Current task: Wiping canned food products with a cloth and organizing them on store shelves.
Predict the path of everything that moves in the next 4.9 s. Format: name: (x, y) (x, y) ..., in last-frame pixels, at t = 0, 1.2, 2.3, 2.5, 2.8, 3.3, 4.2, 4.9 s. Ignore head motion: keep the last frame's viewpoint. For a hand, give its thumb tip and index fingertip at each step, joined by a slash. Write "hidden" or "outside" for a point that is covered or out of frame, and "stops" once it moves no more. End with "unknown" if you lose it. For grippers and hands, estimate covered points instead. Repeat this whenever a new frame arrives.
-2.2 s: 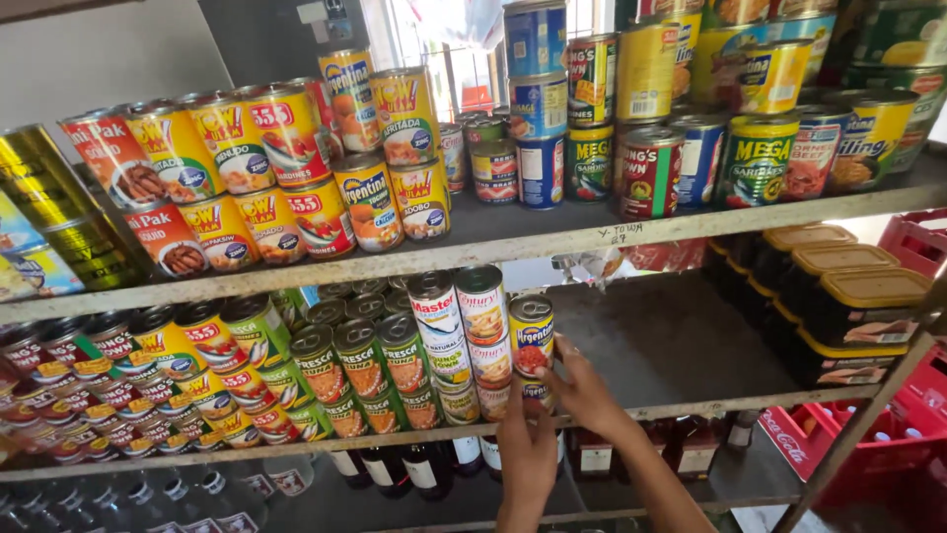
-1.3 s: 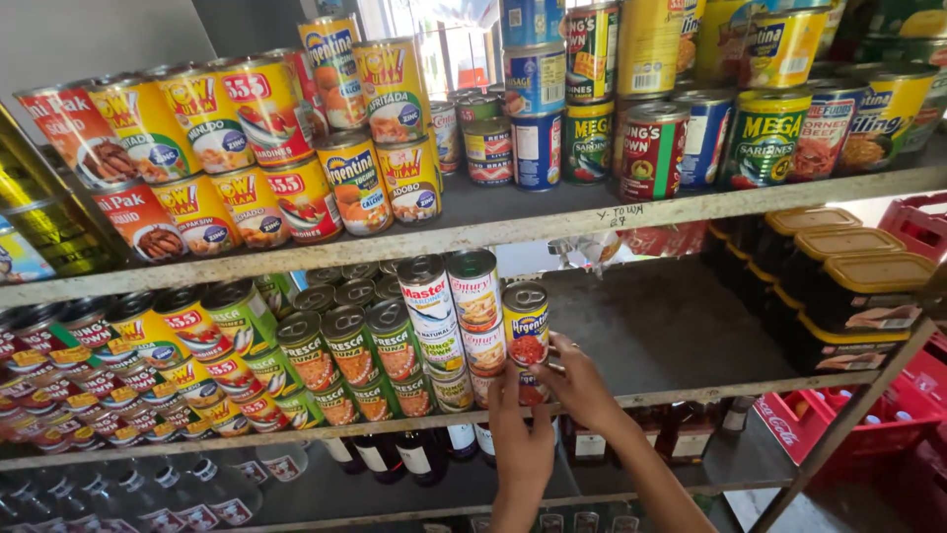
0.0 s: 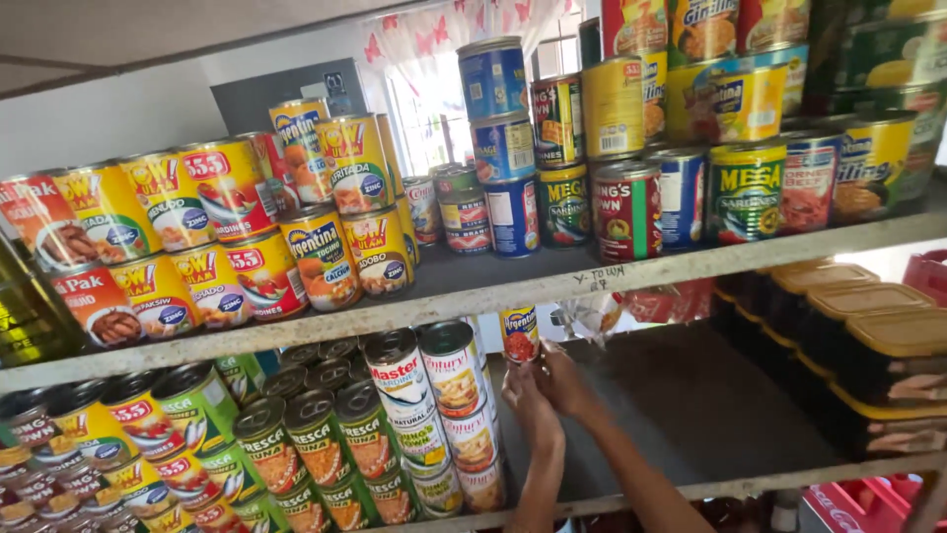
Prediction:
stack of two yellow-and-red Argentina cans: (519, 341) outside stops
left hand: (523, 367)/(515, 361) (592, 478)/(593, 459) outside outside outside outside outside outside
right hand: (526, 366)/(525, 349) (591, 461)/(589, 431) outside outside outside outside outside outside

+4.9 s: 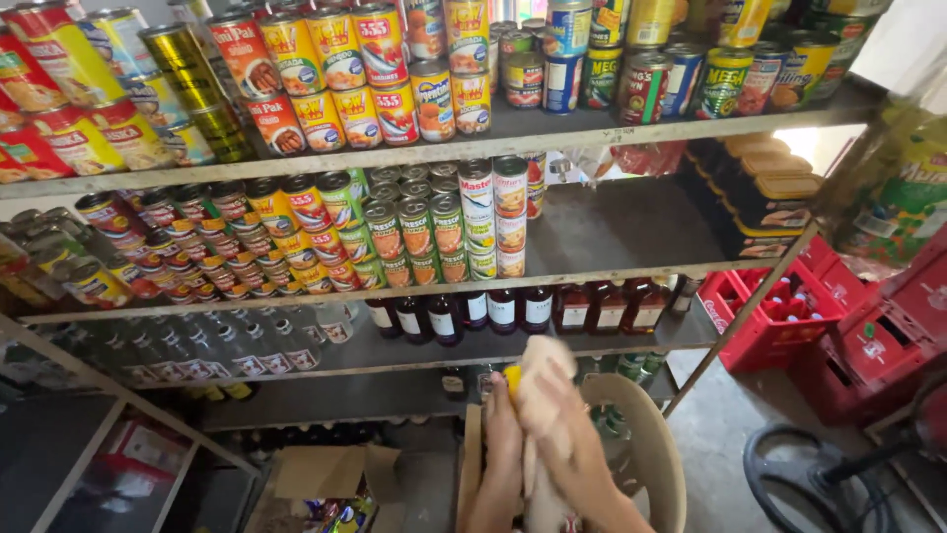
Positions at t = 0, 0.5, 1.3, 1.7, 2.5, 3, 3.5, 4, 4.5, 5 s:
beige cloth: (545, 407) (551, 396) (579, 437) (602, 428) (586, 414) (531, 398) (534, 398) (544, 391) (550, 369) (543, 373)
yellow-labelled can: (513, 388) (522, 363) (536, 431) (540, 414) (545, 422) (508, 379) (497, 383) hidden hidden hidden
left hand: (497, 376)/(529, 372) (501, 356)/(533, 359) (576, 445)/(557, 390) (568, 439)/(554, 384) (573, 444)/(561, 401) (492, 376)/(531, 375) (478, 372)/(517, 366) (520, 384)/(532, 369) (525, 385)/(534, 373) (507, 383)/(528, 377)
right hand: (541, 418)/(547, 369) (549, 416)/(551, 369) (564, 428)/(546, 396) (577, 416)/(562, 390) (560, 390)/(570, 354) (533, 429)/(533, 402) (538, 425)/(527, 398) (531, 372)/(534, 337) (536, 378)/(534, 341) (528, 404)/(533, 359)

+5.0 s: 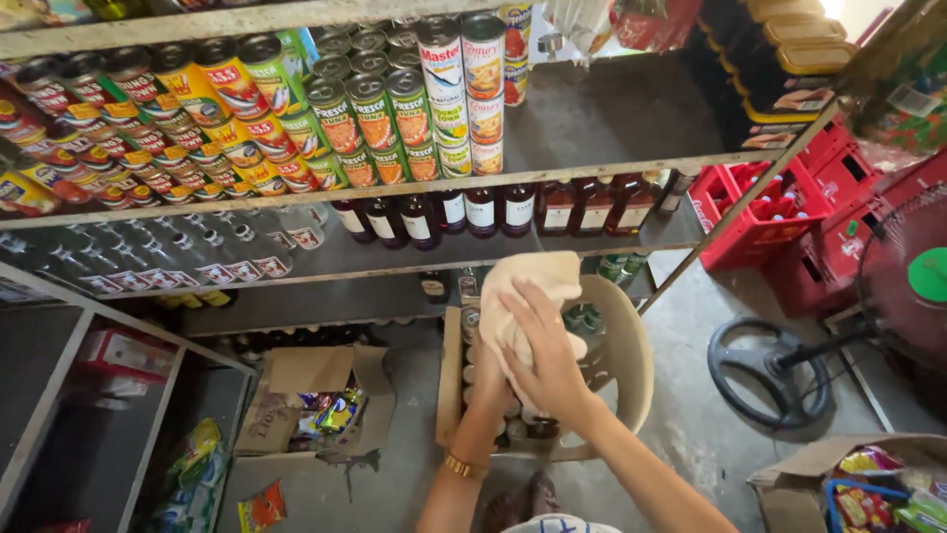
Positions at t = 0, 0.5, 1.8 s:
beige cloth: (525, 308) (510, 331) (526, 324)
yellow-labelled can: hidden (487, 310) (496, 335)
left hand: (487, 313)/(510, 304) (479, 312)/(506, 313) (491, 321)/(498, 325)
right hand: (508, 341)/(515, 292) (506, 339)/(528, 294) (518, 340)/(518, 332)

